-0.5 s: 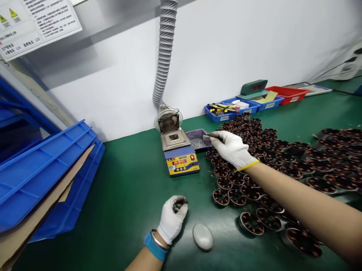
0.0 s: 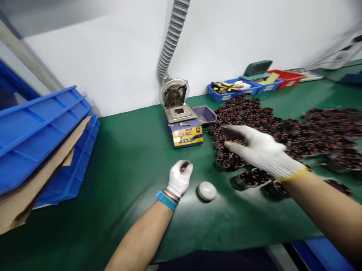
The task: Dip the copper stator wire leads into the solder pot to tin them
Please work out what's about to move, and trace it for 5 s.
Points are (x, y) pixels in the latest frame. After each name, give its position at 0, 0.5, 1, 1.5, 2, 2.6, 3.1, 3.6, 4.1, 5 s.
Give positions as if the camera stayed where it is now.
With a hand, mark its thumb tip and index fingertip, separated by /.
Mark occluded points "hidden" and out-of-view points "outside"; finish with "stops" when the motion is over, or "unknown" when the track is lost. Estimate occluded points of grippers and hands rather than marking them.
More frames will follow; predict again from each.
small round flux dish: (206, 193) (206, 193) (196, 169) (196, 160) stops
small round whitish lid: (207, 190) (207, 190) (198, 166) (206, 175) (215, 186) (164, 164) stops
copper-wound stator: (247, 180) (247, 180) (247, 180) (247, 180) (247, 180) (238, 177) (193, 184) (194, 188) (200, 191) (203, 188)
left hand: (192, 165)/(191, 164) (214, 213)/(196, 166) (202, 176)/(188, 151) (201, 166)/(190, 145) (197, 174)/(179, 154) (172, 170)/(157, 155) (186, 168)/(201, 184) (187, 171)/(202, 186) (186, 166)/(198, 184) (206, 182)/(208, 181)

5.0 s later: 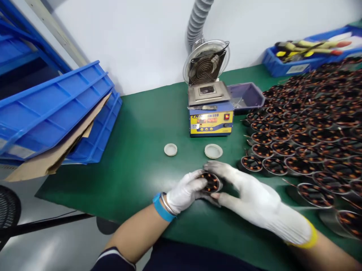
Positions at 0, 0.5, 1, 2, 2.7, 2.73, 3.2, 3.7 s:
copper-wound stator: (210, 183) (223, 179) (222, 183) (231, 151) (231, 142) (229, 142) (227, 128) (212, 77)
left hand: (210, 180)/(217, 179) (193, 164)/(191, 169) (210, 174)/(198, 183) (194, 158)/(190, 166) stops
right hand: (217, 188)/(208, 166) (225, 182)/(224, 168) (224, 185)/(226, 173) (227, 159)/(229, 147) (225, 148)/(224, 137) (225, 147)/(222, 138) (224, 131)/(220, 129) (204, 76)/(213, 75)

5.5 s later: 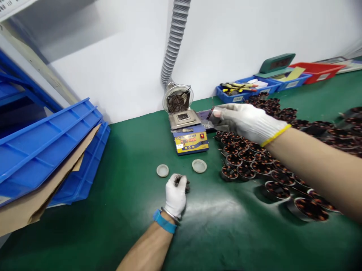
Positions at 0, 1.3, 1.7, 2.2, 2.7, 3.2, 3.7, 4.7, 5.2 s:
copper-wound stator: (216, 116) outside outside hidden hidden hidden hidden hidden hidden
copper-wound stator: (230, 173) (230, 173) (230, 173) (229, 171) (203, 199) (210, 207) (207, 212) (212, 202) (216, 194)
left hand: (188, 174)/(184, 182) (186, 177)/(182, 180) (188, 178)/(184, 179) (198, 184)/(194, 188) (194, 184)/(210, 200) (203, 192)/(211, 204) (193, 181)/(213, 206) (198, 188)/(204, 196) unknown
right hand: (213, 111)/(210, 111) outside outside (236, 176)/(222, 165) (215, 204)/(210, 174) (209, 191)/(210, 194) (210, 197)/(208, 199) (217, 207)/(202, 188) unknown

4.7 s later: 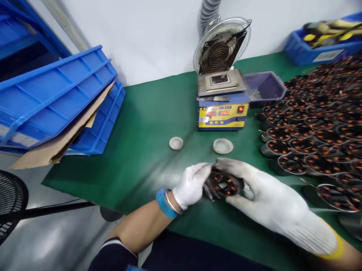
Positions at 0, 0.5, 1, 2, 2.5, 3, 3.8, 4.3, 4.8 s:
copper-wound stator: (223, 183) (231, 176) (238, 169) (230, 138) (230, 132) (227, 50) (221, 65) (330, 79) outside

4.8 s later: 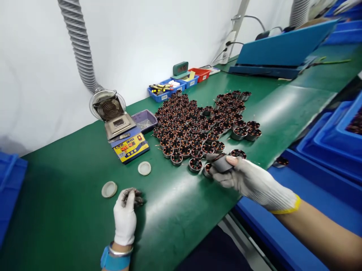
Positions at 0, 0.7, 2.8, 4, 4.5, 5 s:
copper-wound stator: (221, 163) hidden (299, 171) hidden (301, 170) (301, 170)
copper-wound stator: (209, 170) (209, 170) (209, 170) (156, 206) (134, 226) (146, 216)
left hand: (135, 189)/(134, 191) (135, 189)/(134, 193) (137, 190)/(135, 192) (139, 200)/(152, 204) unknown

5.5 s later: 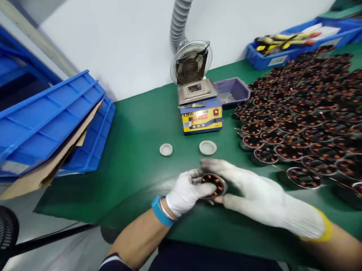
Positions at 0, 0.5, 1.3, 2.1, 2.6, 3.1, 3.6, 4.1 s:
copper-wound stator: (213, 186) (230, 183) (229, 146) (225, 138) (204, 74) (206, 69) (233, 71) hidden
left hand: (218, 186)/(215, 177) (198, 175)/(195, 178) (202, 167)/(200, 170) (202, 168)/(201, 169) (200, 165)/(200, 163) (202, 165)/(202, 162) (200, 162)/(199, 160) (201, 160)/(194, 157)
right hand: (221, 186)/(210, 163) (228, 182)/(217, 165) (221, 152)/(218, 141) (216, 141)/(215, 140) (189, 72)/(202, 71) (192, 63)/(212, 71) (224, 66)/(224, 76) unknown

